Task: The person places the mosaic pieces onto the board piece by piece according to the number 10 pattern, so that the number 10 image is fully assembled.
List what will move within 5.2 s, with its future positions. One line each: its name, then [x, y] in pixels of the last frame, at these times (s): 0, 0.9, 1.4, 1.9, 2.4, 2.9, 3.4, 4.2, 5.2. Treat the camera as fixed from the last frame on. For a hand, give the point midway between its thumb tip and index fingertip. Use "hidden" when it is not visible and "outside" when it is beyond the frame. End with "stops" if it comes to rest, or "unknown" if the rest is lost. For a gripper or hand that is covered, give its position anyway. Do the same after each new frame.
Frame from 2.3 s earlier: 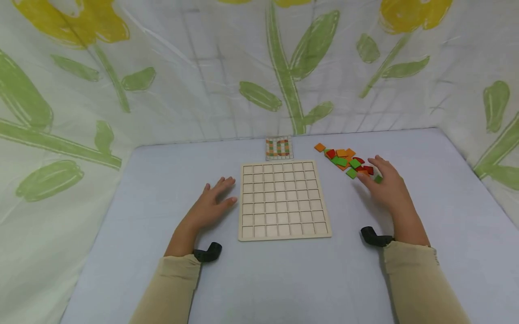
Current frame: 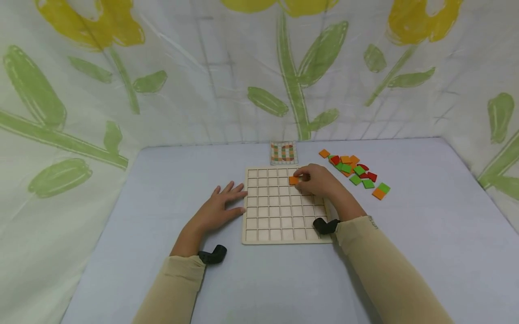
red quarter-circle tile: [335, 160] [335, 160] [335, 160] [337, 163] [339, 164] [340, 163] [320, 168] [313, 173] [303, 180]
right hand: [291, 181] [310, 165] [334, 162] [331, 164] [335, 163] [334, 164] [320, 167] [309, 175] [299, 182]

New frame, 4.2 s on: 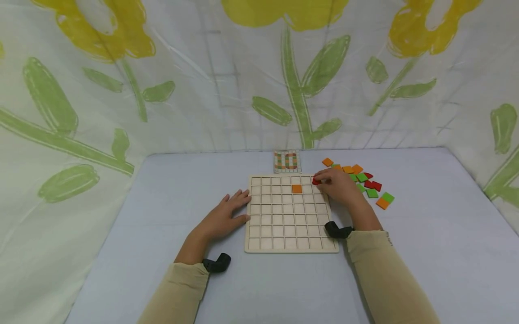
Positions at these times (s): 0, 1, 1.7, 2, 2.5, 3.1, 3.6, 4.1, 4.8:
red quarter-circle tile: [316, 181] [307, 188] stops
green square tile: hidden [351, 177] [351, 177] [351, 177] [353, 177] [349, 178] [326, 186] [309, 197] [308, 199]
right hand: [312, 182] [302, 189] [343, 169] [347, 175] [345, 178] [346, 179] [323, 189] [306, 199] [308, 199]

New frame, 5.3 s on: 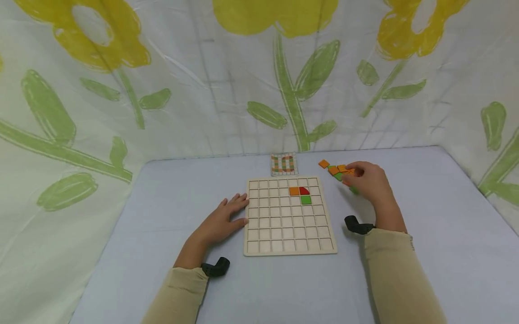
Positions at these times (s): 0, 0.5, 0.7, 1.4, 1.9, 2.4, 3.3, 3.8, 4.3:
orange square tile: [348, 181] [348, 181] [349, 181] [347, 184] [331, 185] [312, 207] [308, 210] stops
right hand: [340, 174] [349, 180] [344, 182] [344, 184] [329, 186] [309, 208] [305, 211] [324, 189] [358, 180]

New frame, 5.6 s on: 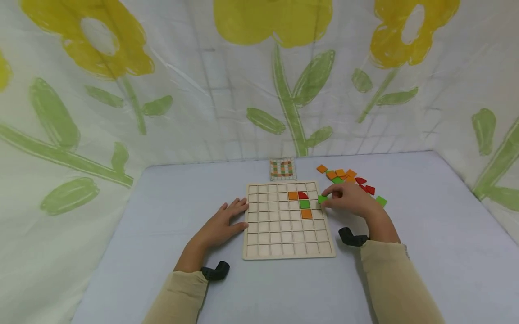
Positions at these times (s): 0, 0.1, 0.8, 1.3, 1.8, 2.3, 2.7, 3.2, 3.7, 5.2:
green square tile: [322, 201] [318, 202] [309, 223] stops
red quarter-circle tile: hidden [362, 189] [362, 189] [362, 189] [362, 189] [363, 189] [363, 189] [361, 190] [360, 191] [328, 203]
right hand: [319, 202] [314, 205] [305, 225] [304, 226] [304, 227] [338, 195] [357, 190] [358, 191] [358, 192] [324, 201]

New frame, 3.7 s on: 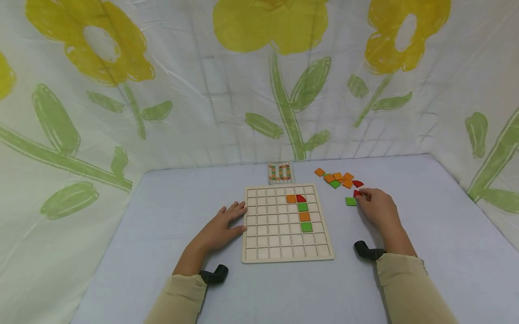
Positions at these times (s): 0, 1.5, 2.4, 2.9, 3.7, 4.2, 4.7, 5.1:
red quarter-circle tile: [358, 193] [326, 206] [307, 237] stops
right hand: [355, 195] [322, 204] [307, 238] [305, 239] [341, 204] [370, 208] [365, 206] [365, 207]

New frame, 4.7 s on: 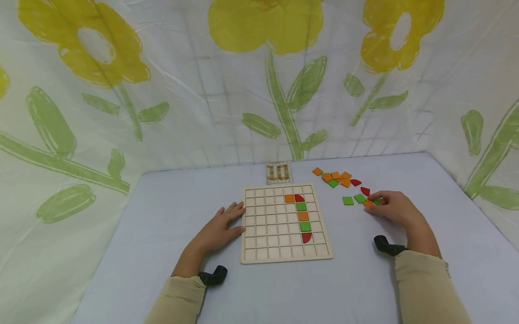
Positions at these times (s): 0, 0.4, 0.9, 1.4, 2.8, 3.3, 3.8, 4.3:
orange square tile: [368, 204] [367, 205] [365, 204] [341, 208] [296, 239] stops
right hand: [364, 204] [363, 205] [362, 206] [337, 210] [294, 241] [294, 241] [311, 209] [364, 191]

